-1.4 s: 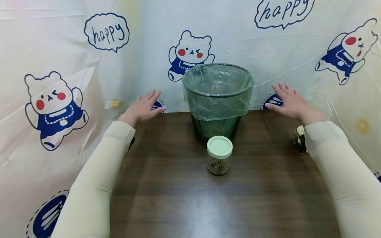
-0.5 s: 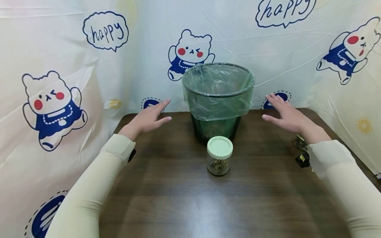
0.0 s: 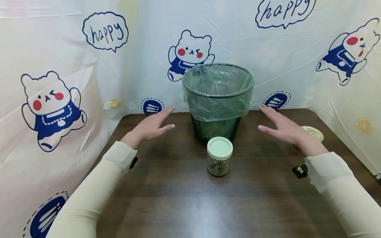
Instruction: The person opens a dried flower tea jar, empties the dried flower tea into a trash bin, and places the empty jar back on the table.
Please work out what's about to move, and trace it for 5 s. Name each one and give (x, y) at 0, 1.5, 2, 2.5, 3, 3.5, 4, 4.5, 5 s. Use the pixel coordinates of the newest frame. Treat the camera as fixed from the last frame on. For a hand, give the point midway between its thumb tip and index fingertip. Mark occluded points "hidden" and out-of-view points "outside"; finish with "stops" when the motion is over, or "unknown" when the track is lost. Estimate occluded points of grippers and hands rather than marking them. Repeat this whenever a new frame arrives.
left hand: (169, 117) (192, 139) (202, 145) (209, 147) (212, 148) (214, 149) stops
right hand: (255, 117) (231, 142) (225, 149) (219, 154) (215, 156) (213, 155) stops

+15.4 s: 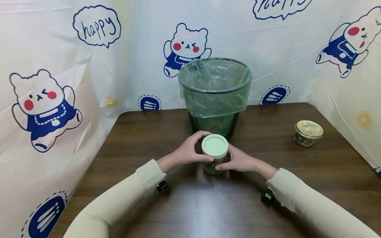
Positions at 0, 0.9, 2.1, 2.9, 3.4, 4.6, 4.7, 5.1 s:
mint green jar lid: (215, 145) (215, 145) (214, 142) (195, 135) (187, 136) (187, 144) stops
left hand: (208, 147) (206, 145) (211, 144) (192, 135) (184, 136) (184, 144) stops

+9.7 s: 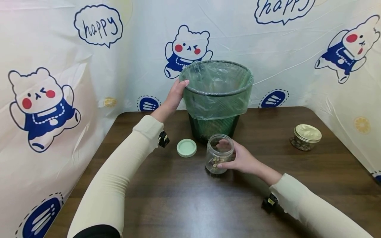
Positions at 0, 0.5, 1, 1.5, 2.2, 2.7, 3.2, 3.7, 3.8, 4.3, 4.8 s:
clear glass tea jar: (219, 155) (231, 144) (251, 125) (271, 104) (279, 73) (275, 62) (269, 53) (263, 48) (263, 48) (262, 47) (256, 48)
right hand: (213, 154) (224, 143) (243, 124) (265, 102) (272, 74) (269, 63) (266, 53) (261, 49) (262, 49) (262, 46) (258, 45)

